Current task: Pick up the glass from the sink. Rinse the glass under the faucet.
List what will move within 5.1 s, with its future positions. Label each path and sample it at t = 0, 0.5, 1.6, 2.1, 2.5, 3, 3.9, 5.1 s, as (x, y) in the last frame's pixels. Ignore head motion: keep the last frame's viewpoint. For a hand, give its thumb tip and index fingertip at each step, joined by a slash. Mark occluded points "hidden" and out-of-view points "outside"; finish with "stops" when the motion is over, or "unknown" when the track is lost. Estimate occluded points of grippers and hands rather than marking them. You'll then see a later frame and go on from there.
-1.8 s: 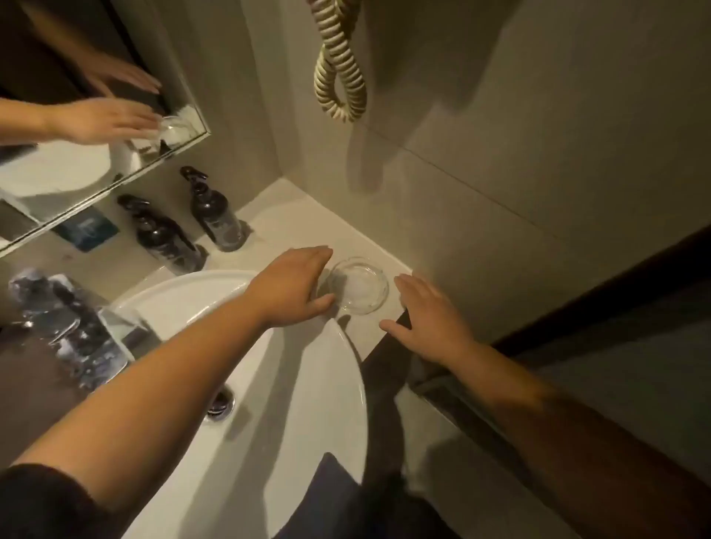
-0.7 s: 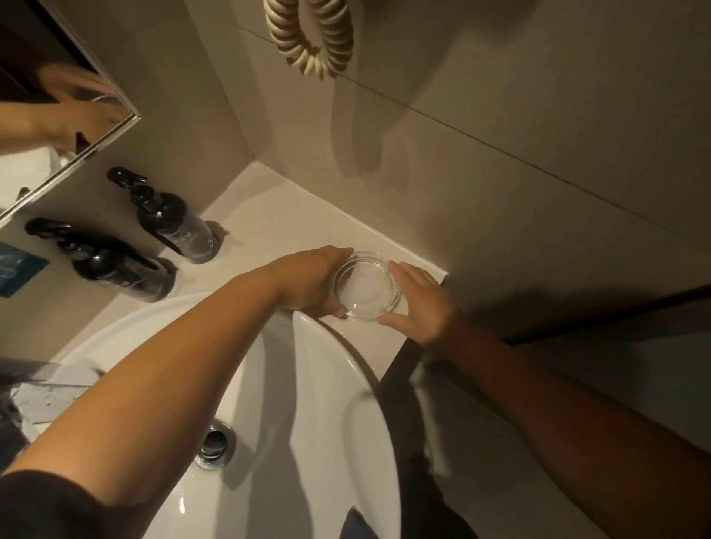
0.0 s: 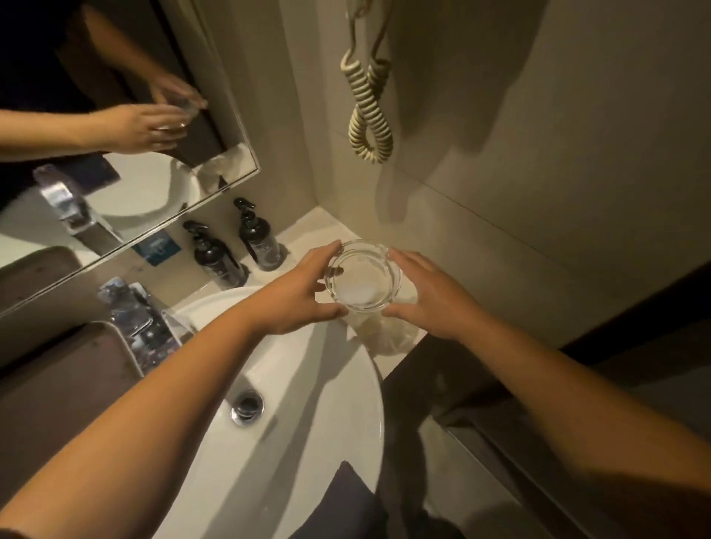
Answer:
round clear glass dish: (362, 277) (311, 377) (216, 407) (217, 405) (221, 405) (219, 406) (235, 407) (211, 402)
chrome faucet lever: (124, 308) (124, 308) (124, 317) (117, 303) (117, 300) (117, 293) stops
left hand: (346, 310)/(340, 240) (297, 385)/(278, 357) (168, 420)/(185, 404) (163, 421)/(188, 402) (174, 407)/(198, 393) (201, 418)/(194, 398) (204, 450)/(218, 450) (245, 429)/(247, 426)
right hand: (379, 308)/(386, 244) (341, 395)/(314, 334) (141, 365)/(108, 328) (115, 317)/(109, 310) (100, 318)/(98, 307) (237, 396)/(243, 412) (243, 374)/(249, 390) (229, 397)/(217, 362)

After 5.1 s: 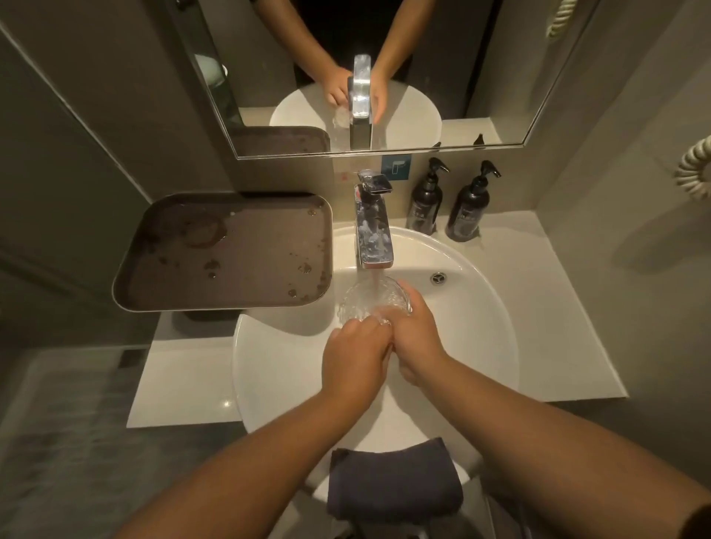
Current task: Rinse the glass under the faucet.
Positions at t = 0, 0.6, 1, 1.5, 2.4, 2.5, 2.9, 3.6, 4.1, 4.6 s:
round clear glass dish: (373, 308) (373, 312) (373, 307) (371, 306) (370, 314) (377, 319) (377, 303) (373, 309) (385, 305) (389, 314)
left hand: (385, 346)/(389, 346) (380, 354)/(383, 346) (390, 349)/(384, 347) (392, 342)/(371, 349) (376, 351)/(366, 349) (352, 348)/(351, 344) (383, 337)/(367, 342) (351, 274)/(355, 310) (354, 281)/(374, 289) (360, 283)/(375, 304)
right hand: (385, 314)/(390, 282) (385, 312)/(379, 280) (388, 305)/(384, 276) (386, 309)/(380, 276) (388, 310)/(372, 280) (393, 315)/(373, 285) (377, 267)/(366, 284) (378, 269)/(369, 297) (406, 278)/(388, 292) (400, 286)/(392, 298)

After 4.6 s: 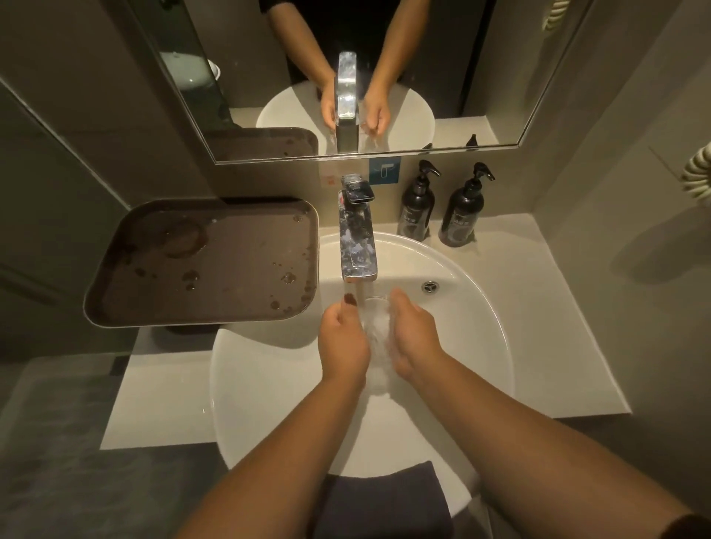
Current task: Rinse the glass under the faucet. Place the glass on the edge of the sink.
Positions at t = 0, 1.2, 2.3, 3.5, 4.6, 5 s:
round clear glass dish: (377, 328) (356, 329) (372, 366) (152, 399) stops
chrome faucet lever: (358, 189) (352, 198) (358, 209) stops
left hand: (344, 295)/(361, 317) (326, 305)/(348, 305) (381, 381)/(369, 378) (101, 409)/(112, 414) (115, 408)/(112, 400) (102, 423)/(95, 402)
right hand: (388, 297)/(380, 310) (371, 228)/(328, 200) (384, 309)/(363, 352) (180, 371)/(188, 369) (183, 386)/(185, 374) (165, 377)/(183, 372)

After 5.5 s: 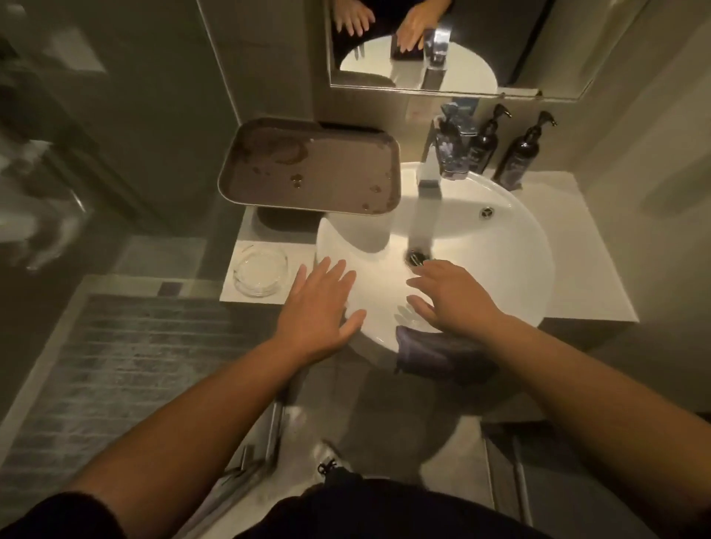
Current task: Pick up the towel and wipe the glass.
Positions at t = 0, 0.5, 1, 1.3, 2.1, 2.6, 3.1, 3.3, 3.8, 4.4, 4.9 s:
dark blue towel: (439, 355) (414, 351) (418, 350) (414, 334) (307, 256) (276, 277) (279, 282) (281, 278) (281, 275) (276, 281) (280, 283)
left hand: (367, 308)/(354, 268) (430, 379)/(419, 337) (420, 364)/(422, 359) (389, 351)/(395, 333) (251, 281)/(247, 271) (262, 284)/(233, 270) (265, 288)/(236, 276) (254, 276)/(238, 276) (233, 271)/(232, 267) (225, 271)/(229, 264) (238, 276)/(234, 279)
right hand: (417, 303)/(418, 291) (443, 380)/(435, 344) (455, 366)/(433, 355) (444, 345)/(413, 334) (297, 245)/(270, 239) (300, 282)/(263, 275) (303, 288)/(275, 283) (300, 276)/(277, 276) (292, 281)/(278, 274) (301, 281)/(263, 274) (293, 286)/(276, 280)

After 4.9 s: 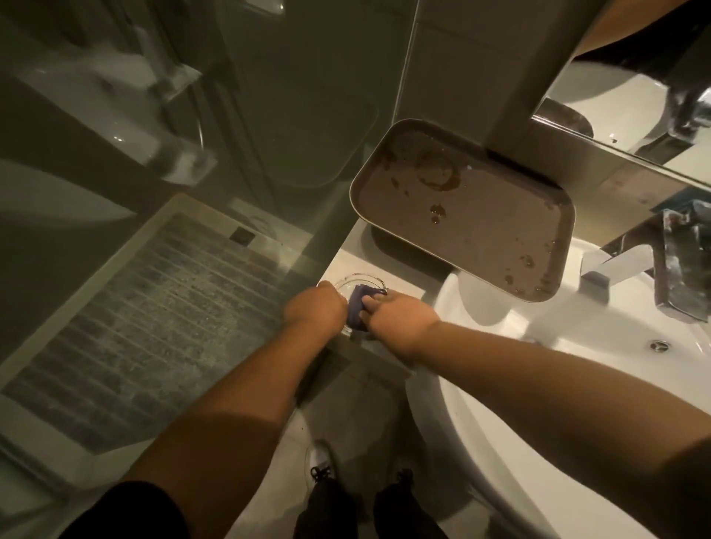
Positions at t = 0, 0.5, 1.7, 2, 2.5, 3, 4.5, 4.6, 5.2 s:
round clear glass dish: (361, 302) (366, 295) (359, 289) (363, 288) (365, 287) (363, 289) (371, 297) (389, 306) (453, 268)
dark blue towel: (362, 307) (368, 299) (362, 287) (362, 283) (365, 291) (353, 306) (455, 304) (457, 292) (493, 257)
left hand: (330, 295)/(323, 293) (333, 296)/(324, 286) (338, 265)/(330, 265) (327, 273)/(328, 265) (348, 284)/(329, 278) (333, 285)/(328, 275) (335, 286)/(346, 291) (354, 278)/(365, 291) (421, 215)/(416, 231)
right hand: (384, 334)/(367, 315) (374, 326)/(368, 310) (391, 303)/(361, 283) (386, 307)/(364, 287) (368, 322)/(364, 315) (354, 313)/(354, 310) (455, 280)/(446, 272) (456, 269)/(444, 256) (524, 207)/(489, 183)

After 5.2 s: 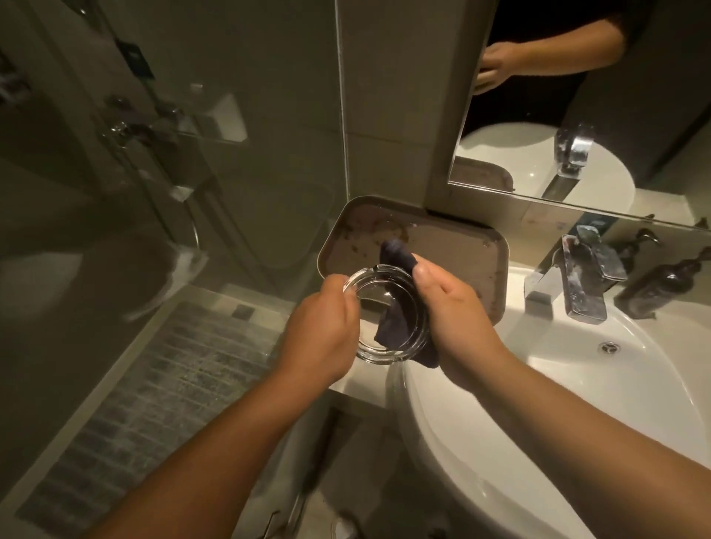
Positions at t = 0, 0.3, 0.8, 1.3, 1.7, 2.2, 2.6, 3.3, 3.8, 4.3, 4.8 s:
round clear glass dish: (384, 315) (395, 298) (417, 306) (415, 270) (443, 292) (443, 259) (453, 268) (433, 240) (458, 281) (441, 236) (454, 245)
dark blue towel: (404, 302) (423, 302) (425, 280) (446, 269) (453, 267) (467, 242) (469, 248) (466, 233) (466, 246) (462, 215) (479, 236)
left hand: (349, 281)/(353, 291) (361, 274)/(370, 279) (386, 263)/(397, 289) (375, 236)/(393, 266) (402, 243)/(417, 271) (400, 215)/(418, 251) (406, 237)/(425, 257) (386, 212)/(412, 236) (431, 215)/(435, 261) (393, 196)/(416, 233) (405, 218)/(430, 243)
right hand: (416, 263)/(389, 251) (439, 281)/(444, 240) (428, 249)/(404, 238) (464, 250)/(452, 214) (462, 247)/(443, 224) (488, 222)/(472, 194) (481, 229)/(462, 205) (484, 216)/(468, 188) (461, 223)/(437, 210) (478, 201)/(465, 169) (494, 221)/(476, 199)

